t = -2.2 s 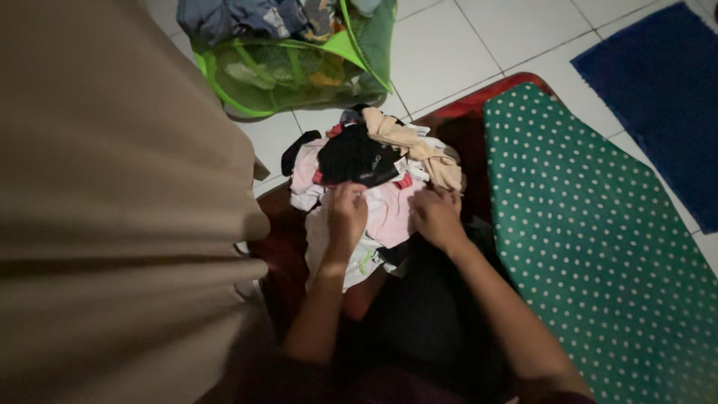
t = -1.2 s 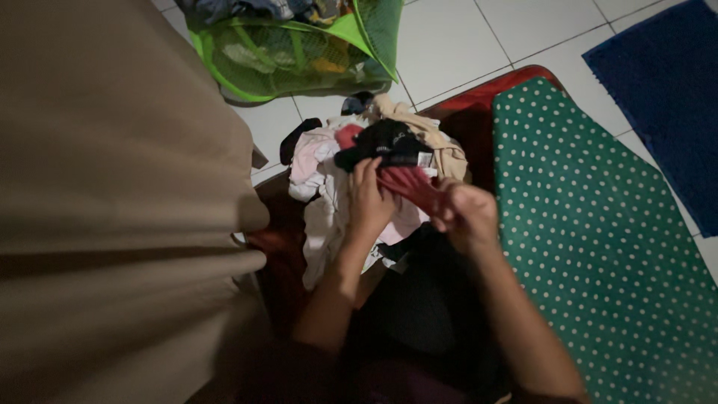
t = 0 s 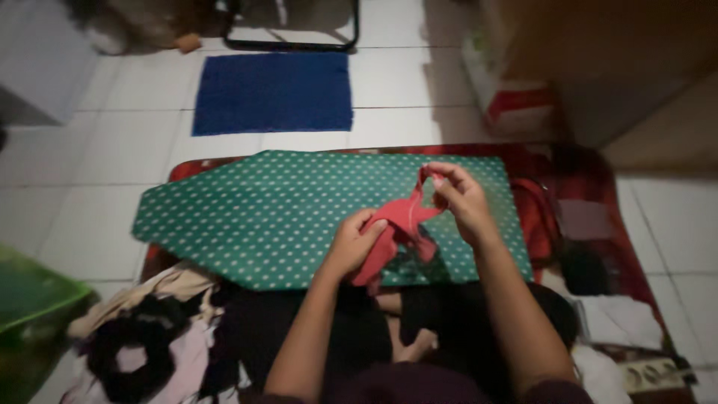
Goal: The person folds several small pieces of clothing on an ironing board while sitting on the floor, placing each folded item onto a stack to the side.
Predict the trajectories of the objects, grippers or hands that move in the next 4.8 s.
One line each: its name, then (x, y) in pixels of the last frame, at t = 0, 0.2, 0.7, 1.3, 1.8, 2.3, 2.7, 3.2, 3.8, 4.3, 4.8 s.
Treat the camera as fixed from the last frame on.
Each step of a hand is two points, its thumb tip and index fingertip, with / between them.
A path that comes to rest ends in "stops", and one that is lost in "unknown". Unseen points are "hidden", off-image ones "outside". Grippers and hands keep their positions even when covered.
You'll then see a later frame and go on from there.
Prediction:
small red tank top: (395, 228) (399, 226) (392, 249) (390, 252) (388, 247) (397, 222) (406, 222) (397, 214) (405, 215) (409, 234) (395, 238)
left hand: (382, 223)/(384, 218) (398, 224)/(395, 216) (384, 230)/(376, 204) (379, 222)/(380, 221) (372, 219)/(375, 217) (344, 172)/(357, 168) (385, 202)/(369, 180) (433, 259)/(421, 237) (414, 233)/(415, 231) (410, 240)/(402, 233) (383, 228)/(393, 226)
right hand: (435, 182)/(429, 168) (433, 198)/(426, 184) (390, 227)/(379, 204) (398, 223)/(402, 227) (406, 215)/(406, 221) (427, 205)/(429, 211) (438, 186)/(440, 175) (429, 233)/(430, 234) (433, 228)/(432, 228) (432, 234)/(427, 231) (413, 236)/(406, 215)

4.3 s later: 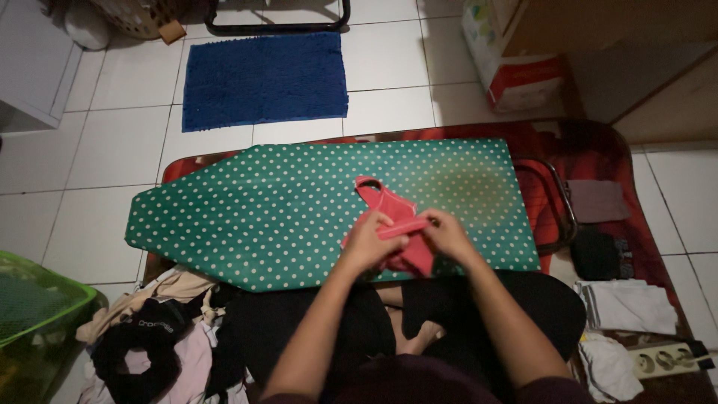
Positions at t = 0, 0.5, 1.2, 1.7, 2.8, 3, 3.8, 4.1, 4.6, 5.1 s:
small red tank top: (396, 228) (382, 233) (379, 244) (385, 221) (382, 256) (379, 263) (378, 207) (382, 163) (370, 235) (379, 230)
left hand: (397, 234)/(388, 227) (369, 223)/(379, 220) (350, 240)/(350, 242) (371, 244)/(372, 215) (383, 229)/(384, 228) (376, 235)/(378, 236) (297, 190)/(290, 187) (295, 202)/(292, 193) (330, 231)/(327, 229) (367, 159)/(357, 164)
right hand: (420, 225)/(415, 222) (400, 229)/(392, 208) (424, 255)/(422, 249) (410, 228)/(409, 225) (388, 229)/(384, 213) (384, 246)/(371, 229) (456, 170)/(462, 161) (477, 190)/(479, 182) (417, 213)/(419, 219) (387, 161)/(394, 162)

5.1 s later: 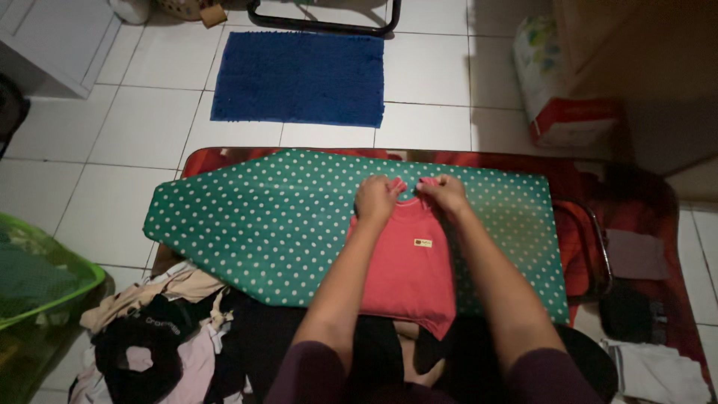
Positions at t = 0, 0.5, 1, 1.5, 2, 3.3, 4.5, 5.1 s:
small red tank top: (404, 258) (398, 255) (397, 256) (396, 256) (392, 254) (400, 254) (428, 188) (407, 256)
left hand: (400, 184)/(389, 187) (367, 174)/(358, 167) (376, 179)/(362, 163) (357, 218)/(354, 216) (348, 234)/(343, 228) (340, 322)/(351, 309) (343, 171)/(348, 177) (353, 241)/(355, 232)
right hand: (420, 186)/(427, 188) (444, 191)/(444, 181) (443, 186)/(446, 180) (437, 224)/(445, 225) (438, 235)/(448, 230) (439, 328)/(435, 307) (521, 174)/(514, 186) (474, 240)/(467, 242)

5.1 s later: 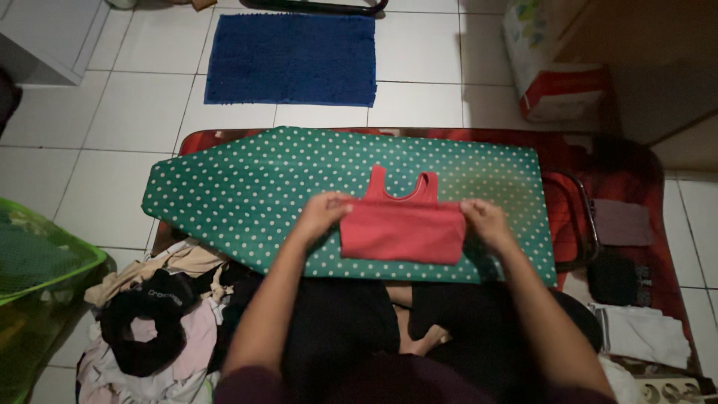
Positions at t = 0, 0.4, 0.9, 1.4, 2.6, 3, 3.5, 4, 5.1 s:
small red tank top: (402, 224) (403, 210) (400, 198) (410, 192) (377, 206) (374, 200) (371, 199) (372, 203) (660, 393)
left hand: (349, 210)/(351, 202) (355, 172)/(353, 172) (370, 232)/(366, 222) (367, 223)/(370, 214) (348, 210)/(342, 207) (341, 185)/(335, 186) (361, 209)/(357, 182) (348, 199)/(340, 194) (608, 327)/(606, 311)
right hand: (465, 206)/(460, 210) (459, 180)/(457, 186) (432, 231)/(443, 224) (474, 188)/(473, 185) (415, 207)/(412, 195) (404, 182)/(409, 181) (375, 212)/(374, 185) (400, 208)/(407, 184) outside/(668, 391)

